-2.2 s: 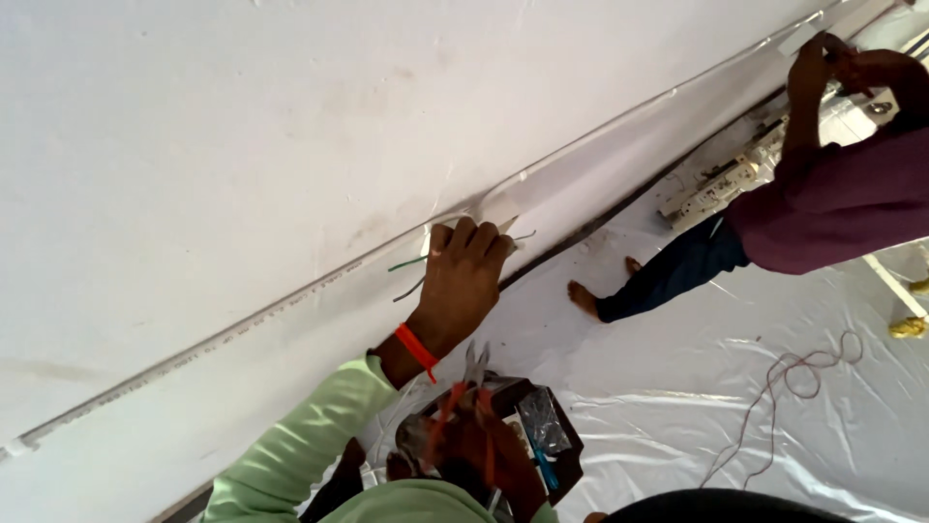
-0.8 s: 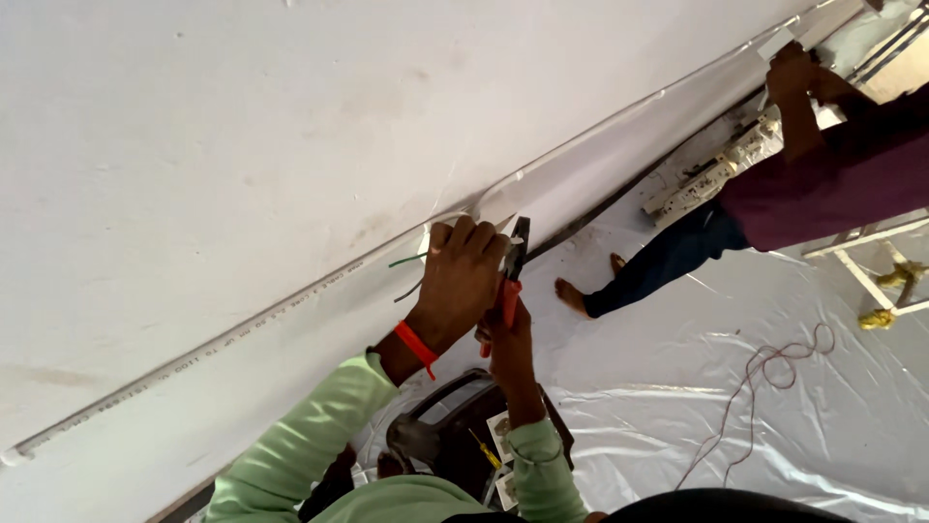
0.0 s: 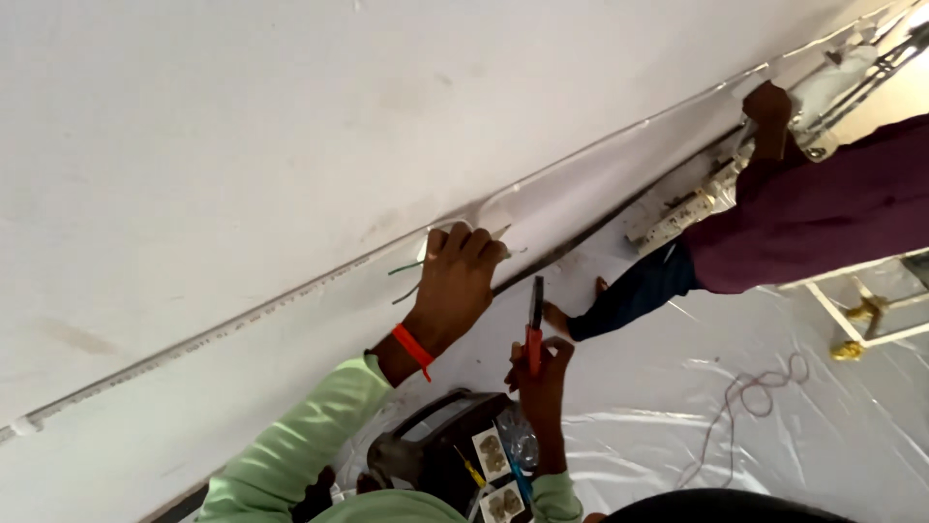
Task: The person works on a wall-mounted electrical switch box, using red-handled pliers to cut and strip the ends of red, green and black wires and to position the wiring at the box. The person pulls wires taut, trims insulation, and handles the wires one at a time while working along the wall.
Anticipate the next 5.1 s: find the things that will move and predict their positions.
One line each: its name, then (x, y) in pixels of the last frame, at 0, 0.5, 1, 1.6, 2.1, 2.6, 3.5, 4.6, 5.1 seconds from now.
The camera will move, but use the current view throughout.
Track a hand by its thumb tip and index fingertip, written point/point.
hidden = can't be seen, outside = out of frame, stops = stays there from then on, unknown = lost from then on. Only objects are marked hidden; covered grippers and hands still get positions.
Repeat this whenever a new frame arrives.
red-handled pliers: (534, 328) (537, 291) (535, 277) (503, 301) (515, 286) (513, 291) (523, 363) (546, 458) (513, 449)
bunch of red, green and black wires: (457, 259) (453, 267) (450, 266) (460, 266) (466, 266) (468, 266) (461, 288) (484, 286) (452, 310)
left hand: (482, 263)/(498, 256) (482, 268)/(492, 256) (477, 272)/(486, 255) (461, 294)/(475, 271) (469, 281)/(477, 275) (469, 281)/(481, 273) (452, 328)/(462, 333) (486, 287)/(495, 301) (442, 330)/(447, 348)
right hand: (517, 349)/(533, 337) (523, 308)/(529, 269) (524, 299)/(527, 261) (517, 322)/(501, 332) (504, 306)/(517, 273) (499, 314)/(512, 302) (509, 385)/(514, 359) (535, 472)/(530, 474) (496, 470)/(498, 451)

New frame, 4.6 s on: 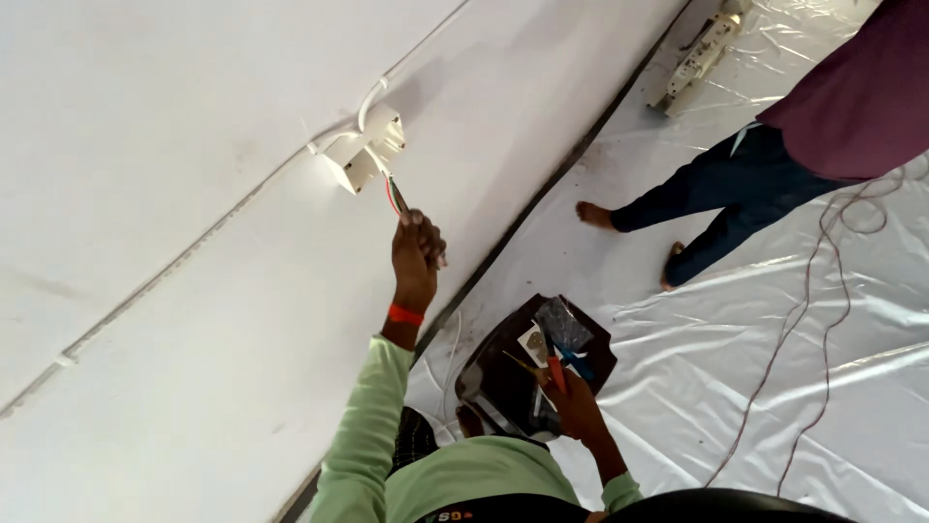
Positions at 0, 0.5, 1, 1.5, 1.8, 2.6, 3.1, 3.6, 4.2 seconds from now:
red-handled pliers: (553, 360) (502, 357) (403, 255) (456, 243) (469, 223) (474, 312) (467, 269) (459, 279) (461, 266)
bunch of red, green and black wires: (402, 211) (383, 243) (389, 244) (408, 232) (430, 224) (439, 187) (434, 196) (418, 203) (431, 209)
left hand: (404, 211)/(421, 222) (380, 263)/(394, 279) (405, 277)/(412, 290) (387, 251)/(385, 228) (424, 224)/(404, 220) (432, 199)/(425, 202) (433, 202)/(424, 202) (426, 207)/(405, 211) (428, 221)/(417, 216)
right hand: (541, 376)/(543, 379) (486, 379)/(491, 363) (391, 273)/(391, 266) (440, 254)/(440, 250) (453, 237)/(453, 230) (469, 332)/(466, 313) (457, 291)/(456, 264) (441, 301)/(450, 273) (451, 291)/(450, 268)

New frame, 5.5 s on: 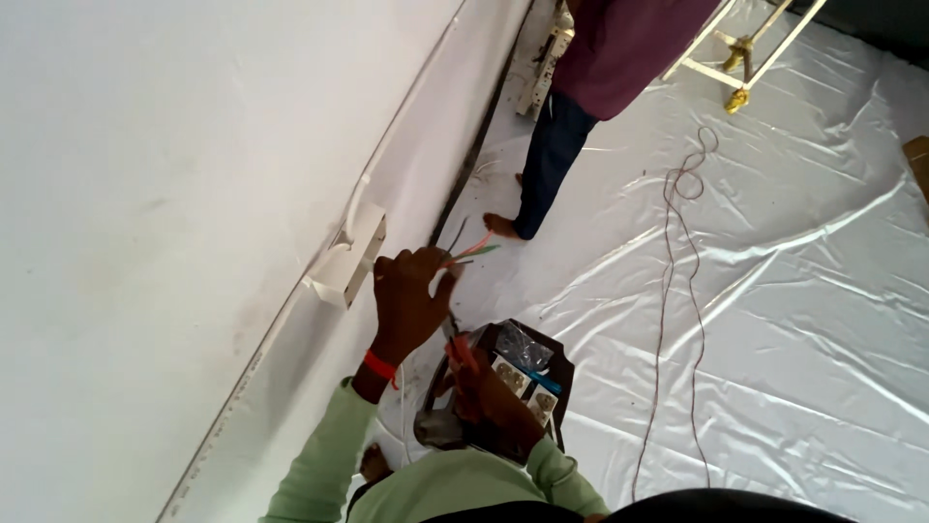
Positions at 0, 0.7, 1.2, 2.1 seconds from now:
red-handled pliers: (460, 347) (476, 316) (472, 316) (465, 304)
left hand: (453, 270)/(443, 258) (455, 270)/(438, 286) (446, 266)/(438, 274) (446, 273)/(440, 270)
right hand: (457, 368)/(452, 351) (474, 341)/(462, 311) (473, 341)/(458, 316) (466, 323)/(453, 311)

